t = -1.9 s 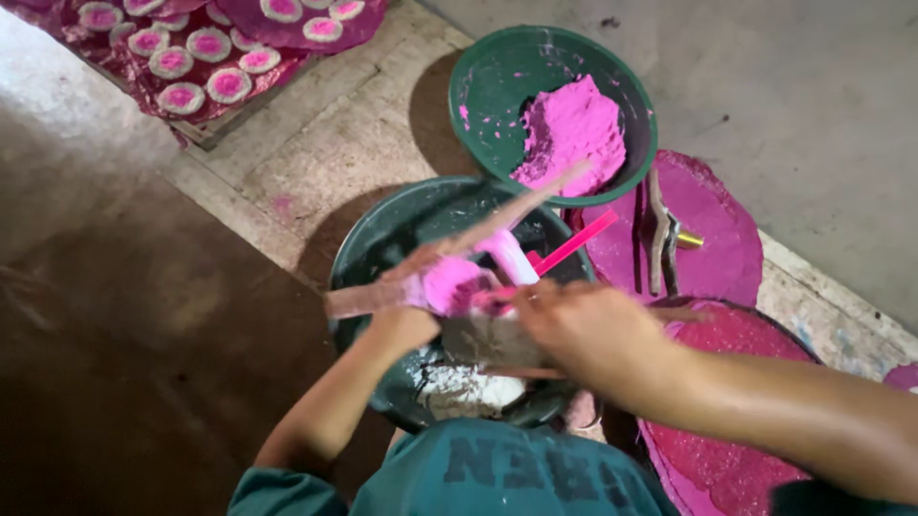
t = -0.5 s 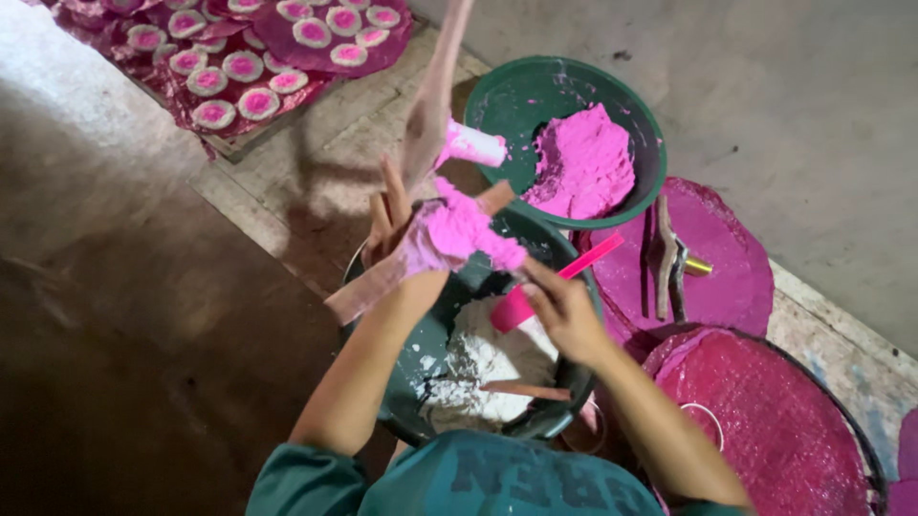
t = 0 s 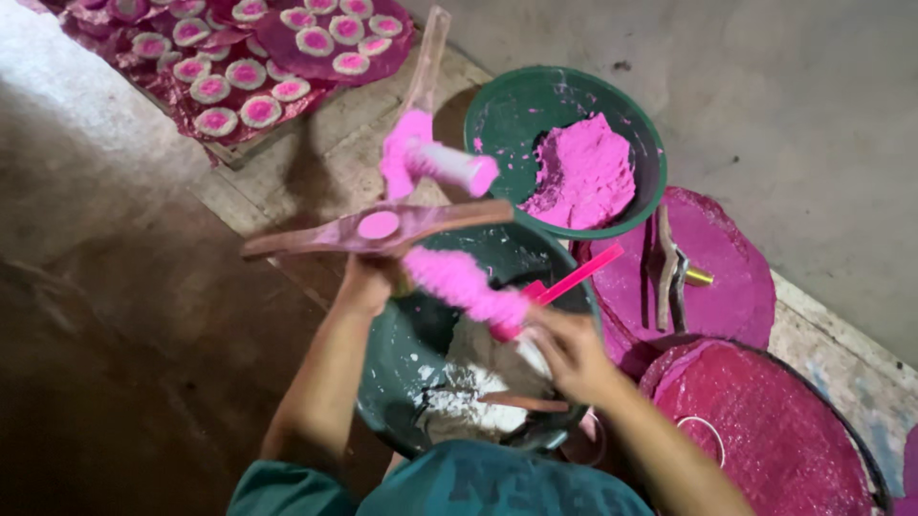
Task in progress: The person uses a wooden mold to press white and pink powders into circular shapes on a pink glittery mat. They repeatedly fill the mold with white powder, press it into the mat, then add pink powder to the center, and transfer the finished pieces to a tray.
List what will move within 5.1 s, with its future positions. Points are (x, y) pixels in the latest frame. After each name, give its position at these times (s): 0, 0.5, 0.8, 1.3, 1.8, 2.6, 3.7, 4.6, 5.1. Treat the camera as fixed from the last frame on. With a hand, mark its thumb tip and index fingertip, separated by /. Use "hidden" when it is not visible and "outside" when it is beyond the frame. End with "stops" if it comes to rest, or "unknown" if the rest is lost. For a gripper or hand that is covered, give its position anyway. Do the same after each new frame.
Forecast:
wooden dough press with brass nozzle: (384, 226) (378, 280) (404, 246) (491, 267) (384, 208) (549, 400) outside outside (778, 500)
wooden spatula with pink dough: (485, 298) (536, 208) (528, 220) (517, 221) (530, 210) (520, 163) (520, 163) hidden hidden
thin white ring: (699, 446) (699, 446) (699, 446) (699, 446) (699, 446) (699, 446) (671, 451) (687, 475) (687, 475)
left hand: (409, 253)/(408, 230) (396, 320)/(408, 287) (440, 284)/(444, 267) (520, 306)/(520, 276) (429, 242)/(430, 225) (536, 429)/(545, 393) (664, 422)/(671, 402) (738, 440)/(800, 435) (702, 381)/(732, 375)
right hand: (535, 315)/(522, 288) (597, 232)/(577, 200) (574, 252)/(566, 228) (531, 268)/(533, 226) (560, 248)/(551, 227) (631, 491)/(631, 467) outside outside outside

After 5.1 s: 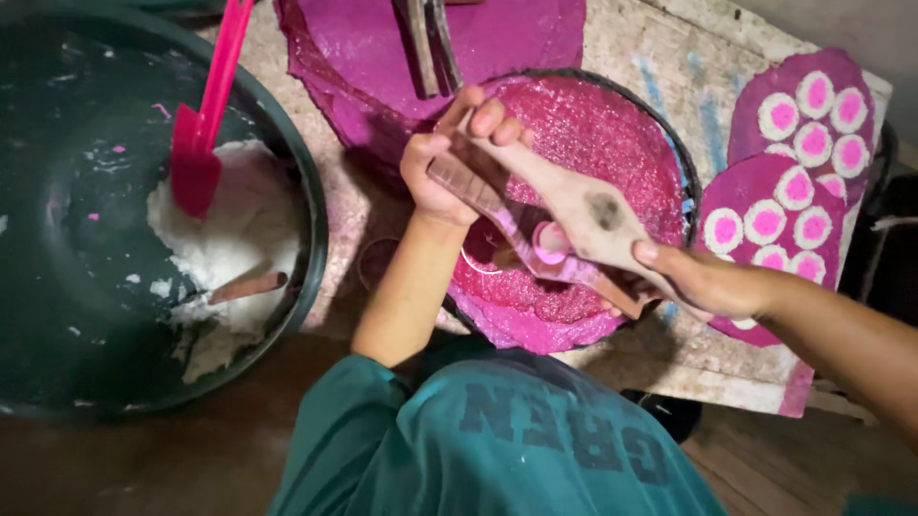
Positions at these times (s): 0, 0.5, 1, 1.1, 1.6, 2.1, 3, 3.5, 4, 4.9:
wooden dough press with brass nozzle: (574, 229) (520, 226) (528, 203) (523, 203) (621, 245) (744, 270) (738, 288) (727, 288) (601, 244) (549, 183)
thin white ring: (483, 248) (483, 248) (483, 248) (483, 248) (488, 241) (513, 200) (522, 186) (511, 211) (528, 228) (528, 228)
left hand: (437, 140)/(468, 112) (376, 140)/(408, 136) (414, 96)/(435, 101) (403, 97)/(426, 103) (493, 207)/(498, 148) (512, 240)/(504, 137) (504, 203)/(515, 181) (491, 203)/(496, 179) (482, 94)/(548, 132) (449, 88)/(467, 106)
right hand: (636, 248)/(610, 282) (578, 248)/(571, 305) (577, 239)/(569, 257) (571, 240)/(562, 262) (678, 283)/(631, 293) (765, 354)/(695, 286) (748, 366)/(678, 312) (738, 367)/(672, 315) (650, 261)/(607, 292) (589, 217)/(584, 226)

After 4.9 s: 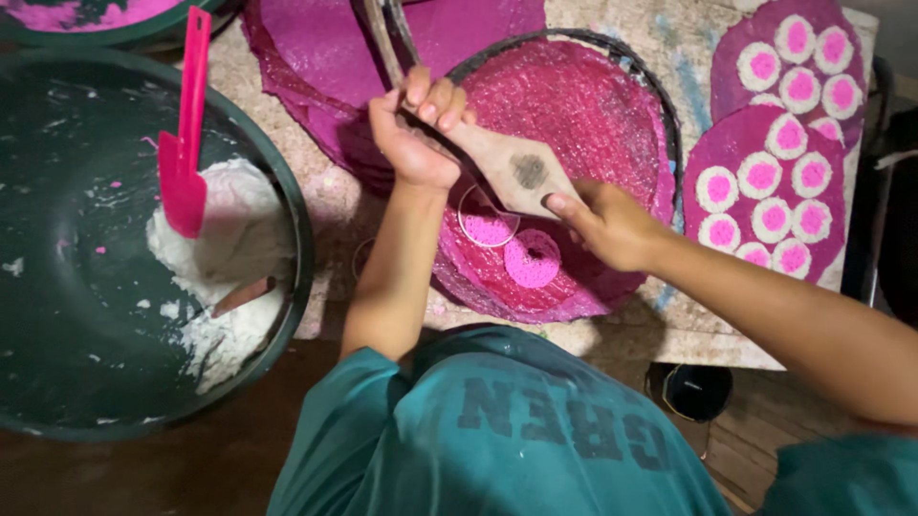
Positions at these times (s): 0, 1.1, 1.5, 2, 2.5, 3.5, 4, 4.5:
wooden dough press with brass nozzle: (509, 169) (715, 200) (708, 224) (681, 206) (529, 171) (482, 162) (688, 149) (764, 250)
thin white ring: (489, 215) (496, 183) (489, 148) (482, 180) (477, 200) (477, 200) (477, 192) (545, 147)
left hand: (395, 90)/(414, 105) (498, 225)/(478, 124) (440, 159)/(447, 119) (478, 215)/(475, 211) (415, 78)/(441, 94) (387, 85)/(395, 111) (475, 224)/(474, 138) (536, 194)/(541, 69)
right hand: (552, 198)/(555, 207) (764, 262)/(677, 245) (745, 279)/(666, 271) (720, 263)/(646, 251) (582, 180)/(573, 228) (527, 181)/(538, 195) (735, 197)/(685, 227) (760, 318)/(704, 314)

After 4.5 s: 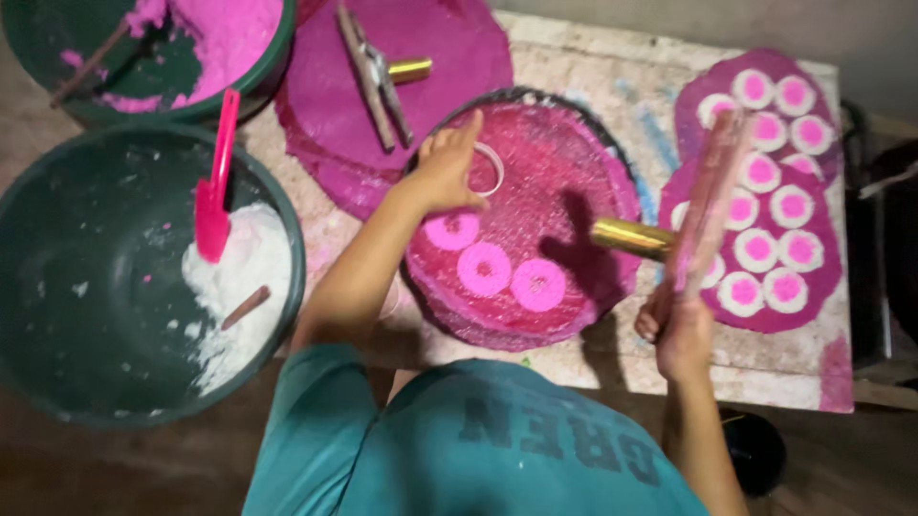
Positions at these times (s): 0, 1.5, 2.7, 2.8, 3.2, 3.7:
wooden dough press with brass nozzle: (691, 241) (1, 255) (85, 221) (90, 233) outside outside
wooden spatula with pink dough: (90, 66) (90, 66) (83, 218) (73, 232) outside (56, 228)
thin white ring: (479, 169) hidden outside stops
left hand: (486, 215)/(476, 113) (41, 305)/(75, 288) (117, 223)/(94, 194) (116, 245)/(103, 219) (38, 235)/(12, 217) (9, 223)/outside
right hand: (697, 302)/(655, 310) outside (128, 211)/(99, 195) (129, 211)/(80, 201) (82, 238)/outside (138, 240)/(69, 214)

